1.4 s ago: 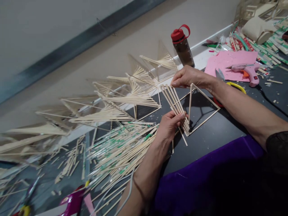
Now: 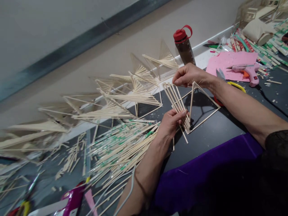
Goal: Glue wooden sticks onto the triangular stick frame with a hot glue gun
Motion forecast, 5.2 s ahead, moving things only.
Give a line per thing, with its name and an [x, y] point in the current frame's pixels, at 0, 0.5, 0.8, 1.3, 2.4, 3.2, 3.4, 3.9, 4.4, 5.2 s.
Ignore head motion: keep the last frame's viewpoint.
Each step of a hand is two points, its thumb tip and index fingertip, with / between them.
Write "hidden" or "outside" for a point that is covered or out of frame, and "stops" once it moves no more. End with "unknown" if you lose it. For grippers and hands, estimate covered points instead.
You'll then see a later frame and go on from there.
left hand: [189, 112]/[186, 113] [190, 112]/[187, 112] [191, 113]/[187, 112] [190, 112]/[187, 111] [191, 112]/[187, 113] [189, 112]/[185, 113] [185, 114]/[182, 114] [192, 112]/[191, 111] [183, 116]/[182, 116] [187, 115]/[186, 115]
right hand: [174, 84]/[174, 84] [174, 85]/[174, 83] [175, 84]/[174, 84] [173, 85]/[174, 83] [173, 83]/[175, 85] [174, 83]/[175, 85] [175, 84]/[175, 85] [178, 81]/[179, 81] [174, 85]/[175, 86] [182, 67]/[186, 69]

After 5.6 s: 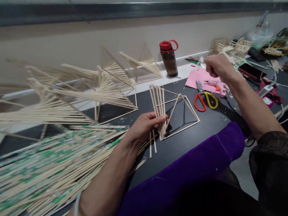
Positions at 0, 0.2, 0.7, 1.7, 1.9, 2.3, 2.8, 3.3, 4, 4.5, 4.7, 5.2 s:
pink hot glue gun: [218, 86] [218, 86] [224, 73] [180, 75] [181, 75] [179, 76] [176, 76] [217, 72] [220, 83] [218, 85] stops
right hand: [203, 64]/[208, 70] [219, 78]/[220, 80] [225, 80]/[226, 82] [184, 85]/[186, 85] [186, 87]/[187, 85] [186, 90]/[183, 82] [184, 88]/[183, 81] [214, 75]/[216, 77] [221, 86]/[224, 90] [167, 87]/[166, 88] [162, 90]/[161, 92] [159, 90]/[161, 93]

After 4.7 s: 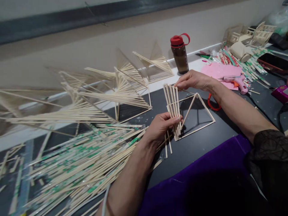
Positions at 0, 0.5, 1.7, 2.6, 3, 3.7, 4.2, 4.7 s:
left hand: [184, 118]/[182, 119] [184, 119]/[181, 119] [185, 119]/[182, 119] [184, 118]/[183, 119] [184, 118]/[182, 119] [184, 130]/[184, 125] [184, 129]/[184, 126] [184, 131]/[182, 128]
right hand: [176, 88]/[175, 90] [173, 88]/[175, 91] [172, 88]/[175, 91] [170, 81]/[171, 88] [173, 89]/[177, 92] stops

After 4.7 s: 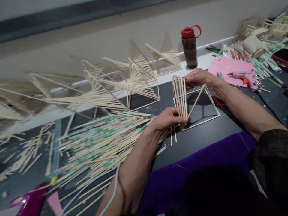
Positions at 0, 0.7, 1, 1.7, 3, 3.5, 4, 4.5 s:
triangular stick frame with fanned sticks: [193, 103] [193, 103] [193, 103] [193, 103] [186, 97] [183, 96] [172, 94] [171, 91]
left hand: [189, 122]/[188, 119] [189, 121]/[188, 118] [190, 121]/[188, 118] [188, 125]/[189, 118] [186, 105]/[186, 102] [184, 104]/[183, 101] [174, 100]/[172, 96] [175, 106]/[172, 100]
right hand: [181, 81]/[184, 85] [181, 73]/[185, 79] [181, 80]/[185, 82] [182, 80]/[185, 83] [196, 119]/[190, 111] [228, 133]/[228, 132] outside [222, 105]/[219, 88]

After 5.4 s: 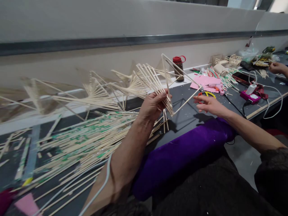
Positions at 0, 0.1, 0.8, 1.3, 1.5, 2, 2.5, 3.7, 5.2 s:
triangular stick frame with fanned sticks: [166, 86] [167, 86] [175, 94] [183, 103] [182, 105] [183, 106] [183, 104] [180, 102] [180, 102]
left hand: [169, 94]/[167, 92] [169, 94]/[167, 92] [175, 100]/[175, 99] [179, 109]/[179, 109] [178, 110]/[178, 110] [180, 110]/[179, 110] [179, 107]/[178, 106] [199, 190]/[201, 189] [125, 122]/[126, 125]
right hand: [196, 107]/[191, 99] [189, 113]/[184, 99] [221, 136]/[218, 136] [186, 78]/[186, 79] [182, 87]/[180, 87] [182, 89]/[180, 90] [202, 65]/[204, 69] [179, 104]/[181, 106] [168, 168]/[158, 161]

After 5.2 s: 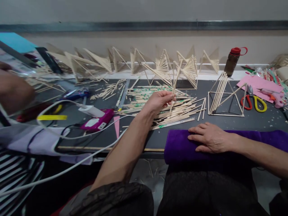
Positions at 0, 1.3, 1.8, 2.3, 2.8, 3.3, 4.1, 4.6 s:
wooden stick: [175, 87] [221, 99] [227, 100] [231, 98] [236, 74] [222, 89] stops
wooden stick: [177, 79] [222, 97] [198, 95] [203, 99] hidden hidden hidden hidden
left hand: [176, 96]/[175, 98] [203, 114]/[202, 115] [193, 106]/[191, 103] [219, 116]/[217, 116] [215, 94]/[212, 90] [219, 100]/[218, 101] [218, 103]/[219, 101] [219, 104]/[218, 102]
right hand: [195, 151]/[188, 139] [240, 85]/[234, 87] [241, 83]/[243, 79] [242, 79]/[241, 78] [244, 52]/[247, 51] [226, 70]/[228, 69] [224, 75]/[227, 74] [226, 75]/[226, 74]

